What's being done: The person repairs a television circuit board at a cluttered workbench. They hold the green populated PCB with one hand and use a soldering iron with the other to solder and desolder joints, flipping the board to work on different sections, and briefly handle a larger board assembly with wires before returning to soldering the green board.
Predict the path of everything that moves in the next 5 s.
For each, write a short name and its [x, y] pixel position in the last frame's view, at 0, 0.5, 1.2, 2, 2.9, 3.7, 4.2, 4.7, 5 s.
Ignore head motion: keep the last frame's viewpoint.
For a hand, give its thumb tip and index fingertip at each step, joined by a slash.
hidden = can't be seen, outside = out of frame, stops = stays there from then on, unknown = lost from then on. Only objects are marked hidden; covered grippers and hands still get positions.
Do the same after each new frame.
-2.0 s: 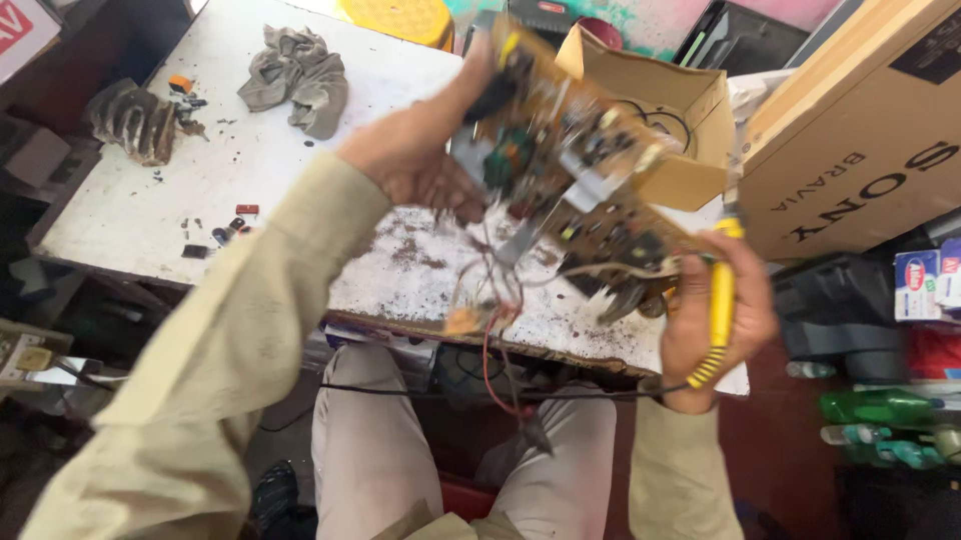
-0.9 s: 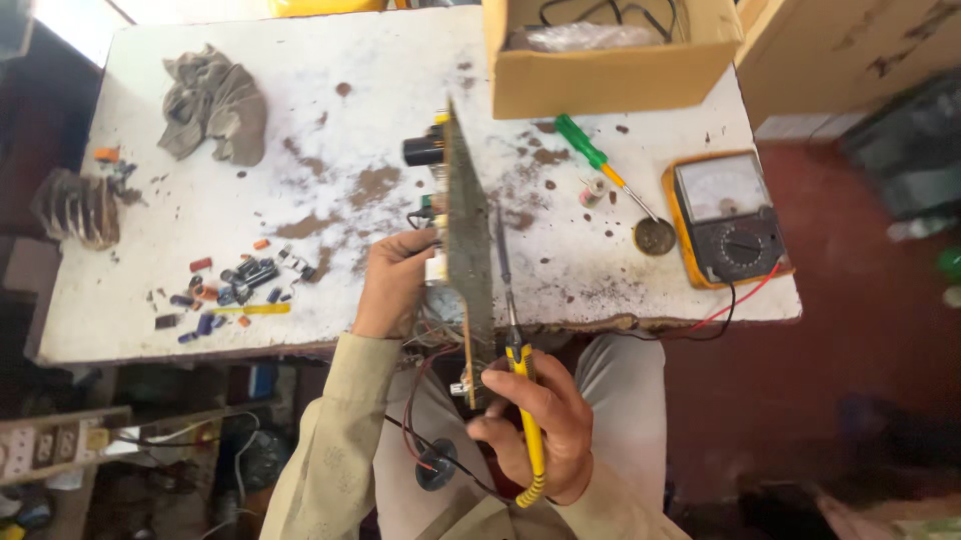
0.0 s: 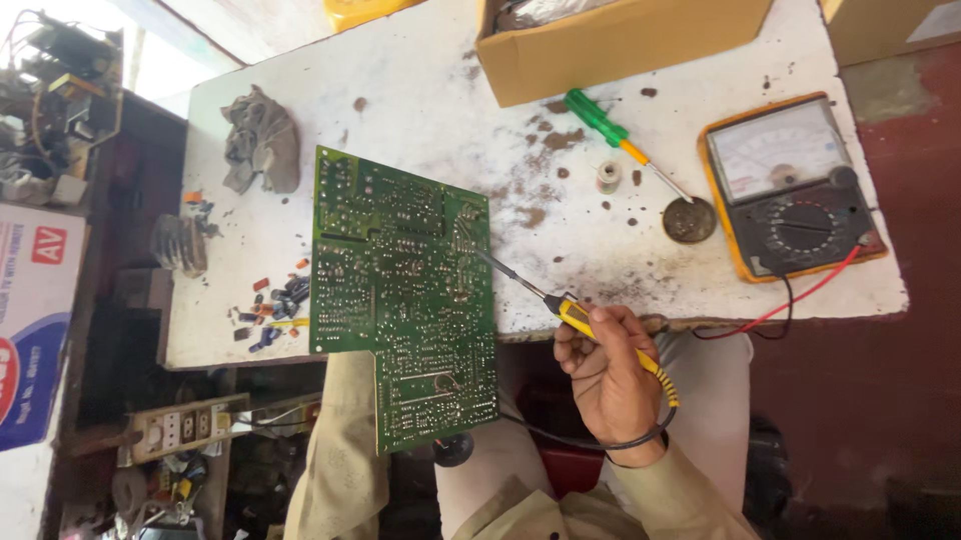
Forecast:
green TV circuit board with wires: [408, 285] [378, 302] [393, 291] [396, 287] [401, 286] [379, 301] [383, 302] [413, 294] [403, 295]
yellow soldering iron: [574, 314] [547, 321] [532, 307] [538, 307] [539, 314] [726, 367] [787, 323] [735, 284] [565, 304]
left hand: [418, 245]/[419, 216] [409, 259]/[411, 233] [413, 263]/[417, 237] [411, 253]/[415, 228] [401, 238]/[409, 214] [378, 254]/[383, 234] [382, 255]/[387, 235] [377, 259]/[384, 240] [355, 266]/[366, 246]
right hand: [601, 314]/[593, 315] [576, 320]/[563, 321] [562, 304]/[549, 308] [563, 303]/[547, 314] [569, 311]/[549, 317] [762, 374]/[728, 373] [815, 317]/[806, 340] [769, 279]/[755, 298] [598, 300]/[577, 300]

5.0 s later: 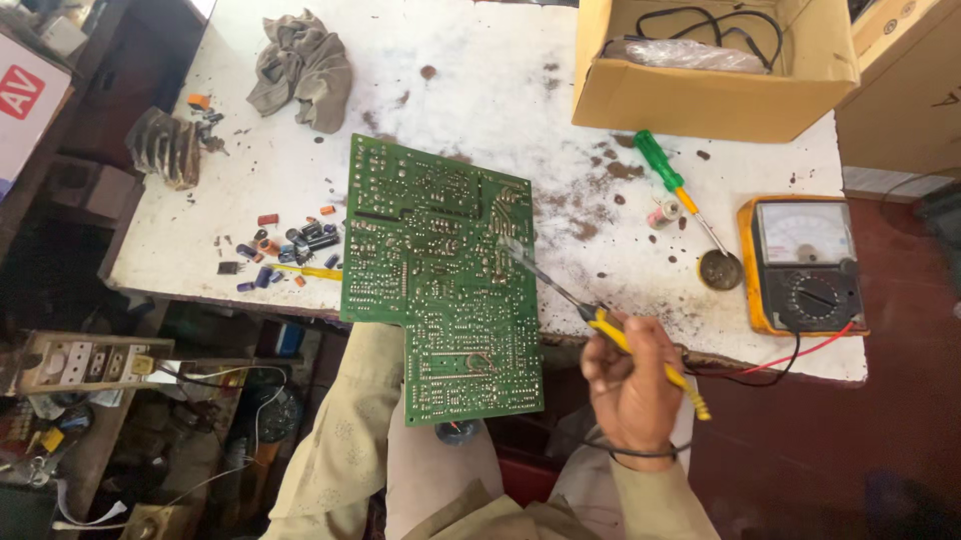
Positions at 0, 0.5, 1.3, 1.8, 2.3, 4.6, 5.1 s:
green TV circuit board with wires: [446, 274] [445, 275] [445, 275] [437, 276] [499, 250] outside [494, 70]
yellow soldering iron: [604, 321] [593, 309] [587, 310] [686, 373] [700, 380] outside [857, 294]
left hand: [409, 232]/[420, 215] [428, 231]/[438, 215] [426, 227]/[438, 213] [422, 225]/[433, 212] [473, 230]/[478, 217] unknown
right hand: [638, 324]/[617, 320] [626, 310]/[605, 307] [619, 313]/[601, 317] [722, 378]/[696, 370] [674, 433]/[681, 392] outside [752, 287]/[791, 278]

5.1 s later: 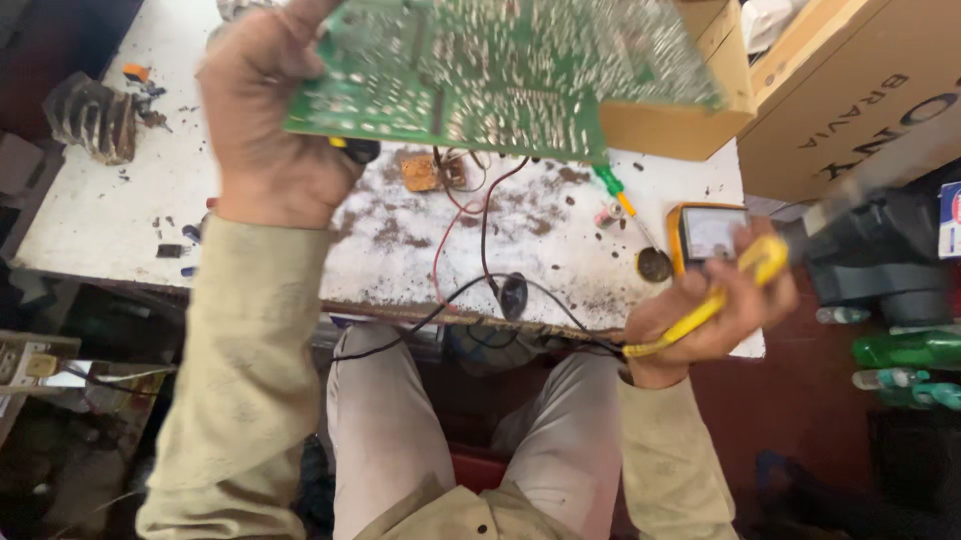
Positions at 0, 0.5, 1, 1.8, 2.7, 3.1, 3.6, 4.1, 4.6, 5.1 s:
green TV circuit board with wires: [503, 67] [482, 294] [461, 242] [442, 195] [452, 195] [449, 223] [449, 222] [455, 227] [464, 220] [461, 220]
yellow soldering iron: [763, 261] [809, 320] [857, 380] [644, 301] [636, 344] [699, 352] [702, 306] [702, 303] [544, 308] [518, 300]
left hand: [306, 62]/[312, 19] [60, 253]/[28, 239] unknown
right hand: [690, 259]/[717, 252] [713, 195]/[732, 189] [866, 458]/[826, 406] [686, 345]/[661, 299] [666, 351]/[649, 336] [705, 351]/[707, 353] [710, 296]/[705, 313] [718, 295]/[714, 306] [567, 297]/[553, 310] [536, 289]/[526, 298]

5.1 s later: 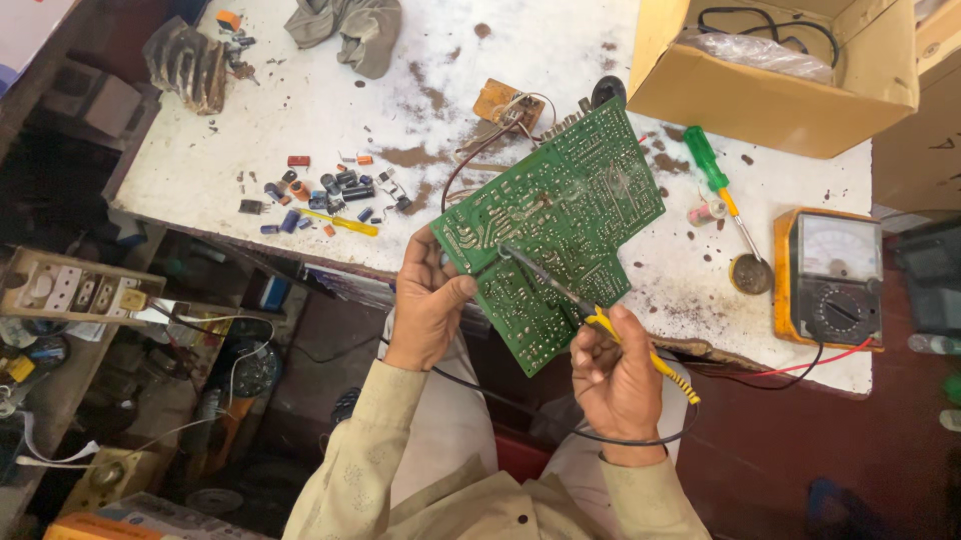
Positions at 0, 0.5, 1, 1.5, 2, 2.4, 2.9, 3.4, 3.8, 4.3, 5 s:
yellow soldering iron: [601, 320] [594, 321] [592, 319] [589, 320] [588, 326] [703, 394] [735, 424] [605, 329] [592, 325] [588, 331] [692, 391]
right hand: [624, 311]/[610, 319] [620, 314]/[603, 321] [617, 314]/[598, 320] [615, 313]/[597, 319] [609, 323]/[598, 330] [729, 392]/[700, 400] [756, 420]/[725, 423] [625, 334]/[621, 332] [616, 326]/[607, 330] [611, 328]/[594, 332] [713, 395]/[696, 393]

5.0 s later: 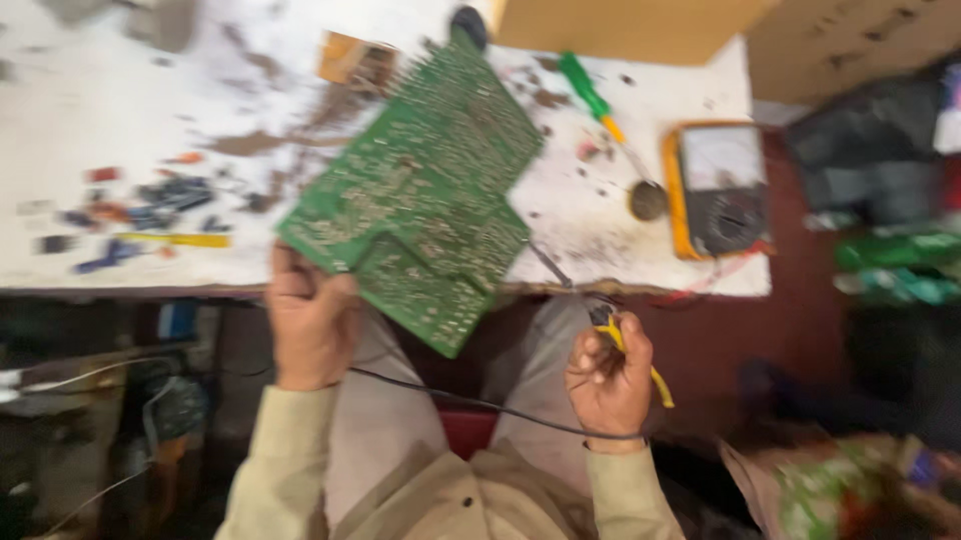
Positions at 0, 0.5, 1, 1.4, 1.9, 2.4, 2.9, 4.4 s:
yellow soldering iron: [610, 326] [646, 341] [504, 284] [500, 286] [491, 298] [637, 333] [710, 300] [506, 285]
right hand: [629, 325]/[614, 327] [668, 340]/[647, 338] [529, 279]/[518, 281] [526, 280]/[515, 280] [511, 298]/[502, 295] [662, 338]/[643, 333] [728, 302]/[715, 310] [532, 279]/[517, 276]

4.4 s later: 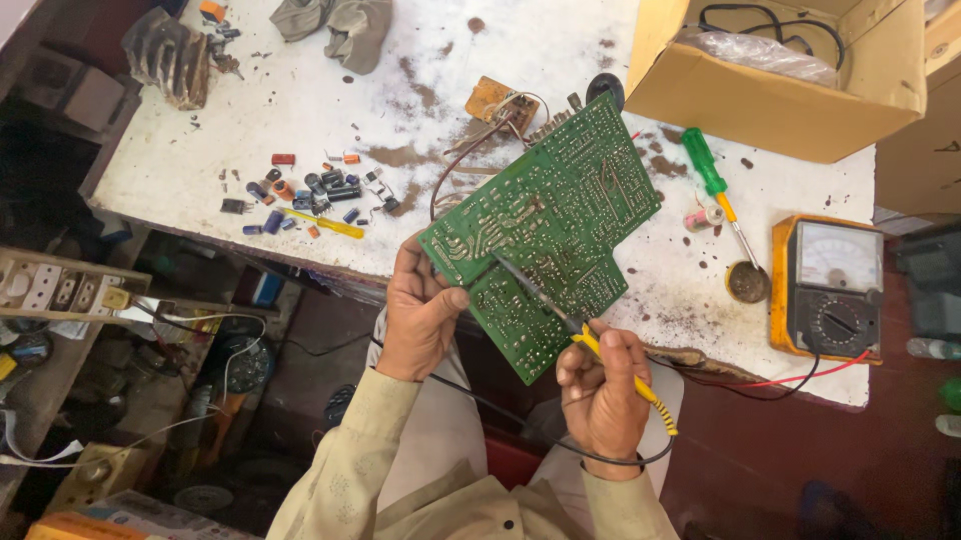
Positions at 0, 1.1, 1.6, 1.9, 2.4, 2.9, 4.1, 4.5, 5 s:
yellow soldering iron: [587, 337] [693, 412] [581, 341] [579, 344] [579, 346] [577, 347] [714, 429] [628, 352] [590, 332]
right hand: [615, 338]/[600, 331] [711, 411]/[698, 398] [603, 342]/[593, 336] [604, 344]/[592, 339] [602, 348]/[590, 343] [601, 346]/[585, 343] [740, 445]/[730, 430] [649, 367]/[645, 351] [613, 339]/[604, 328]

